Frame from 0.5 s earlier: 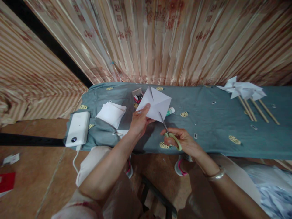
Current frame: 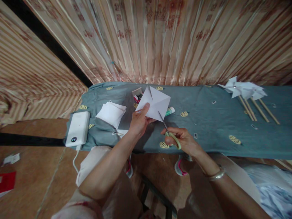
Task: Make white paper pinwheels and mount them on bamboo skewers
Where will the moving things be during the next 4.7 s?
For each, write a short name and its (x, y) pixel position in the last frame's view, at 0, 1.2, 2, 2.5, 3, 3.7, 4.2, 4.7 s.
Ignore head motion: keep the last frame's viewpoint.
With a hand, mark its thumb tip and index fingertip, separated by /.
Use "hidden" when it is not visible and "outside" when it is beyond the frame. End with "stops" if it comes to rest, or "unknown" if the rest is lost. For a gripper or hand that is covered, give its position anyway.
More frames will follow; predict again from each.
white paper square with diagonal slits: (154, 103) (156, 105) (156, 106) (157, 107) (157, 107) (153, 104) (157, 107) (168, 123)
green-handled scissors: (167, 131) (168, 130) (169, 130) (169, 130) (169, 130) (168, 135) (189, 122) (194, 115)
left hand: (151, 102)/(153, 106) (153, 105)/(155, 107) (154, 105)/(156, 108) (155, 106)/(156, 108) (155, 105)/(157, 109) (150, 103)/(151, 105) (155, 106)/(154, 107) (168, 120)/(166, 118)
right hand: (164, 139)/(161, 136) (163, 139)/(162, 135) (163, 139)/(163, 135) (163, 139)/(164, 135) (163, 138)/(163, 135) (164, 145)/(165, 142) (182, 126)/(182, 126) (183, 121)/(184, 117)

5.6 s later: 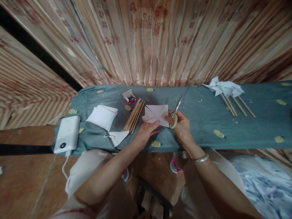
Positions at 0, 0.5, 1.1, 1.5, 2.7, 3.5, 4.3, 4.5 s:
white paper square with diagonal slits: (156, 115) (151, 114) (139, 107) (141, 108) (143, 109) (146, 112) stops
green-handled scissors: (175, 114) (168, 117) (155, 134) (154, 133) stops
left hand: (160, 121)/(161, 123) (147, 116)/(149, 114) (136, 108)/(136, 107) (137, 109)/(138, 109) (139, 109)/(140, 110) (142, 112)/(144, 112) stops
right hand: (163, 117)/(169, 114) (157, 121)/(162, 118) (153, 139)/(151, 139) (153, 138)/(152, 139) (152, 139)/(154, 140) (151, 138)/(153, 139) stops

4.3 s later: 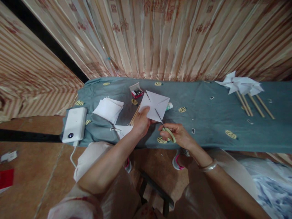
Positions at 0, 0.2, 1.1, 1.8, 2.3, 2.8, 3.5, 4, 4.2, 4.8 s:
white paper square with diagonal slits: (154, 106) (154, 107) (149, 102) (169, 122) (172, 122) (172, 119) (174, 125) (175, 122) (173, 122) (172, 122)
green-handled scissors: (164, 127) (164, 127) (165, 127) (194, 117) (195, 116) (198, 117) (205, 114) stops
green and white glue stick: (168, 107) (168, 107) (168, 107) (168, 107) (168, 107) (168, 107) (166, 110) (158, 107) stops
left hand: (151, 106)/(152, 107) (151, 106)/(152, 107) (146, 104)/(147, 103) (168, 125)/(165, 126) (170, 128)/(170, 125) (160, 123)/(163, 116) (157, 116)/(161, 110) (168, 126)/(172, 121) (169, 128)/(171, 124) (164, 127)/(165, 125)
right hand: (158, 134)/(160, 134) (159, 134)/(160, 133) (160, 138)/(163, 133) (194, 121)/(199, 116) (194, 120)/(198, 117) (198, 120)/(200, 117) (181, 123)/(180, 114) (175, 118)/(179, 107) (172, 119)/(175, 109) (172, 119)/(175, 110)

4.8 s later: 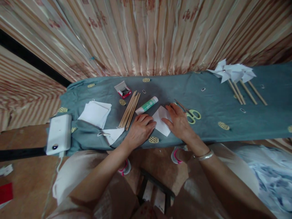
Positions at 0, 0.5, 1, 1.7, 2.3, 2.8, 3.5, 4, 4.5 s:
green and white glue stick: (147, 105) (147, 105) (148, 105) (153, 104) (171, 102) (176, 108) (182, 108) (177, 112) (176, 114)
white glue stick cap: (139, 111) (139, 111) (140, 111) (143, 111) (147, 118) (144, 114) stops
left hand: (155, 127)/(156, 124) (149, 127)/(151, 125) (144, 118)/(142, 107) (148, 112)/(148, 108) (154, 119)/(152, 116) (147, 113)/(147, 107) (169, 140)/(170, 126) stops
right hand: (163, 117)/(166, 107) (163, 118)/(166, 107) (166, 112)/(166, 103) (158, 110)/(157, 106) (171, 99)/(171, 105) (178, 102)/(172, 108) (168, 116)/(171, 113) (165, 120)/(170, 117) (165, 122)/(167, 118)

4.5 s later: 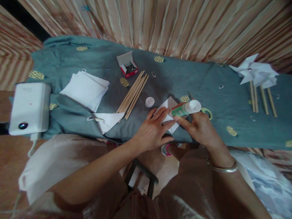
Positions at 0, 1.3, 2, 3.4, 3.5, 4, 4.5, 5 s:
green and white glue stick: (185, 109) (185, 107) (185, 109) (184, 108) (184, 108) (188, 106) (212, 96) (198, 93)
left hand: (172, 139)/(175, 121) (171, 139)/(175, 122) (172, 139)/(175, 122) (173, 139)/(175, 123) (172, 139)/(175, 123) (172, 139)/(175, 122) (170, 128)/(174, 113) (150, 104)/(152, 97)
right hand: (175, 116)/(176, 112) (174, 114)/(176, 112) (174, 116)/(176, 114) (172, 116)/(176, 114) (173, 115)/(176, 113) (174, 115)/(178, 114) (217, 91)/(197, 97) (202, 90)/(191, 92)

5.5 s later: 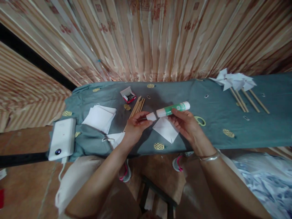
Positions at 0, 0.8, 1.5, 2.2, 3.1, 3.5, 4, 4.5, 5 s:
green and white glue stick: (173, 109) (168, 112) (160, 114) (155, 111) stops
left hand: (154, 122)/(150, 115) (155, 124)/(151, 116) (155, 122)/(153, 116) (154, 123)/(155, 114) (164, 138)/(165, 136) (167, 140)/(167, 140) (168, 145)/(173, 141) stops
right hand: (172, 110)/(172, 110) (166, 113)/(168, 114) (161, 115)/(159, 117) (180, 128)/(173, 125) (180, 134)/(173, 128) (175, 142)/(174, 139) (173, 138)/(172, 139) stops

